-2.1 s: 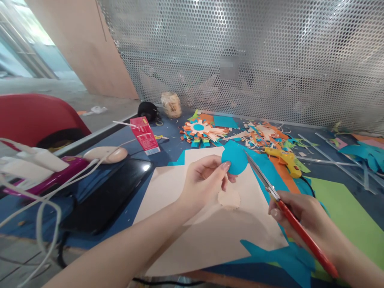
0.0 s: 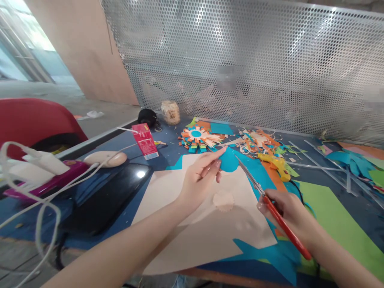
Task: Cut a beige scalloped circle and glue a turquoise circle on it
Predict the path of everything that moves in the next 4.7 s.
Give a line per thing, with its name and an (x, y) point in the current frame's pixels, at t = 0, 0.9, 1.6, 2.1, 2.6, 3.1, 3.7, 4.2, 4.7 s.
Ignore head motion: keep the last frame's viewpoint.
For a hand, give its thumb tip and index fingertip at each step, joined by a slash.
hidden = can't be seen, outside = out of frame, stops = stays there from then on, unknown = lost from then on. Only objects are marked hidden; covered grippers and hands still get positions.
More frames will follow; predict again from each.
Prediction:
left hand: (221, 162)/(229, 151) (234, 169)/(228, 153) (226, 161)/(219, 155) (225, 163)/(225, 156) (226, 164)/(228, 156) (232, 168)/(226, 159) (234, 172)/(230, 176) (225, 164)/(227, 155) (226, 165)/(229, 158)

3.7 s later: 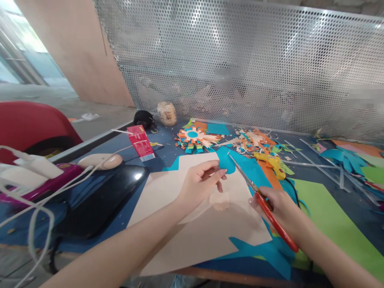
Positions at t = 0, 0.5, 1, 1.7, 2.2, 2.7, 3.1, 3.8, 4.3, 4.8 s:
turquoise paper circle: (227, 164) (224, 160) (226, 162) (225, 164) (222, 162) (224, 162) (227, 166) (224, 163) (218, 162) (223, 157)
left hand: (229, 171)/(225, 175) (220, 164)/(222, 154) (222, 164)/(224, 158) (221, 164)/(223, 160) (216, 160)/(221, 156) (220, 165)/(222, 156) (226, 169)/(222, 164) (220, 165)/(220, 156) (215, 158)/(209, 150) (226, 164)/(220, 161)

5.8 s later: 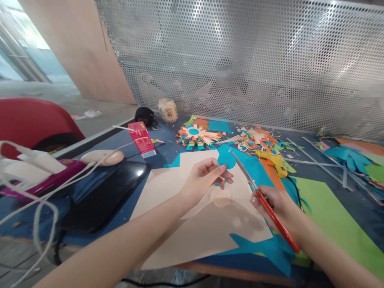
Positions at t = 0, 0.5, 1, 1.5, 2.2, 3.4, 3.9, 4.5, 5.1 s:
left hand: (232, 164)/(222, 173) (234, 169)/(225, 178) (234, 169)/(226, 177) (228, 164)/(227, 173) (232, 166)/(224, 179) (234, 168)/(228, 179) (233, 167)/(228, 178) (230, 164)/(223, 174) (230, 165)/(224, 175)
right hand: (247, 196)/(256, 207) (247, 197)/(255, 207) (248, 197)/(258, 209) (247, 196)/(262, 209) (248, 198)/(255, 209) (248, 198)/(254, 208) (247, 199)/(258, 209) (247, 199)/(263, 211) (247, 200)/(259, 211)

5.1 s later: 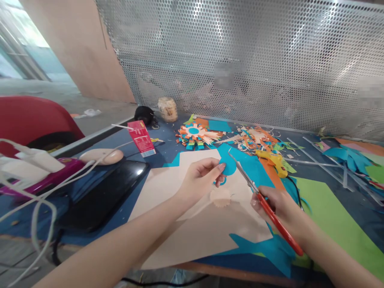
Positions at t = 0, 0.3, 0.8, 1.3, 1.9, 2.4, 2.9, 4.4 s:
left hand: (230, 165)/(223, 175) (230, 165)/(223, 175) (229, 163)/(223, 172) (226, 159)/(219, 169) (228, 163)/(223, 170) (221, 158)/(220, 156) (224, 162)/(223, 159) (219, 158)/(221, 152)

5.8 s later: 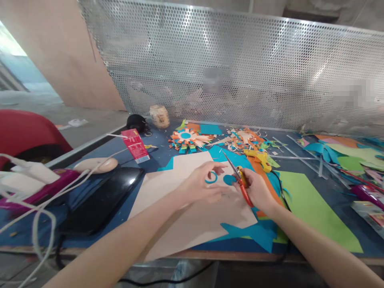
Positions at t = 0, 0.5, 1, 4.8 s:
red-handled scissors: (239, 180) (240, 170) hidden hidden
left hand: (225, 190)/(226, 171) (207, 186)/(218, 180) (205, 167)/(202, 157) (215, 165)/(213, 163)
right hand: (231, 180)/(235, 179) (235, 168)/(235, 164) unknown

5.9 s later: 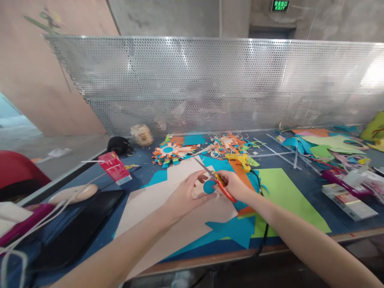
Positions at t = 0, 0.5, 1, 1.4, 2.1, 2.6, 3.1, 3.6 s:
red-handled scissors: (217, 179) (221, 178) (217, 187) (221, 189) (221, 187) (226, 180) (220, 182) (224, 176)
left hand: (211, 196)/(208, 175) (206, 191)/(205, 189) (204, 193)/(207, 191) (205, 193)/(204, 192) (203, 188)/(200, 185) (203, 188)/(201, 187) (203, 188)/(201, 188) (205, 192)/(204, 190)
right hand: (208, 182)/(208, 181) (208, 187)/(211, 181) (204, 198)/(209, 190) (208, 193)/(212, 188) (207, 191)/(212, 186) (209, 192)/(214, 188) (204, 195)/(212, 190) (206, 191)/(215, 189)

